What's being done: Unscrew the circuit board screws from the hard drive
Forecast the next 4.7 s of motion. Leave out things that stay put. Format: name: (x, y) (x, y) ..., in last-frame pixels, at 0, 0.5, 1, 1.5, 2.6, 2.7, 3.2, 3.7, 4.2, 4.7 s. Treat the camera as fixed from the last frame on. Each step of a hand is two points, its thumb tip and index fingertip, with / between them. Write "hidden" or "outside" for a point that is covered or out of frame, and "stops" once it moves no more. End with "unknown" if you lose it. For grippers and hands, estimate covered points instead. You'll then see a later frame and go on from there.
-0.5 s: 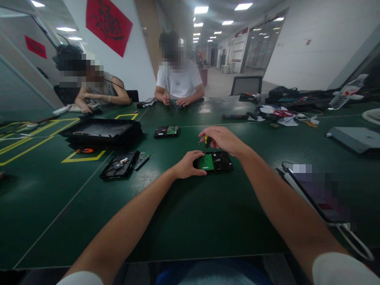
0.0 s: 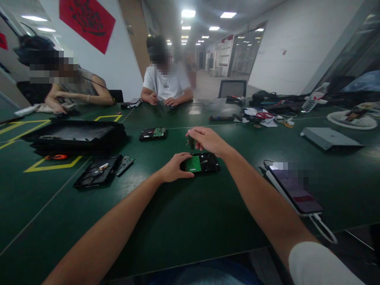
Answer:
right hand: (188, 131)/(187, 137) (189, 130)/(187, 137) (188, 134)/(189, 137) (189, 131)/(185, 135) (186, 133)/(183, 135) (186, 134)/(187, 137) (187, 133)/(184, 139) (184, 137)/(189, 139) (188, 132)/(185, 139) (184, 138)/(189, 140)

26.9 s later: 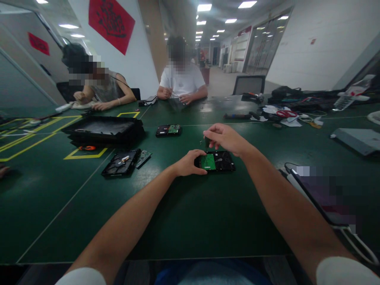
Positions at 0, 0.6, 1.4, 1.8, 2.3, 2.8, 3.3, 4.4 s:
yellow and black screwdriver: (207, 142) (207, 140) (208, 140) (208, 141) (213, 138) (217, 143) stops
right hand: (203, 132)/(207, 135) (204, 131)/(207, 134) (205, 131)/(203, 133) (205, 131)/(207, 133) (212, 141)/(211, 128) (217, 146)/(217, 131) (216, 147)/(218, 132) (216, 150)/(219, 131)

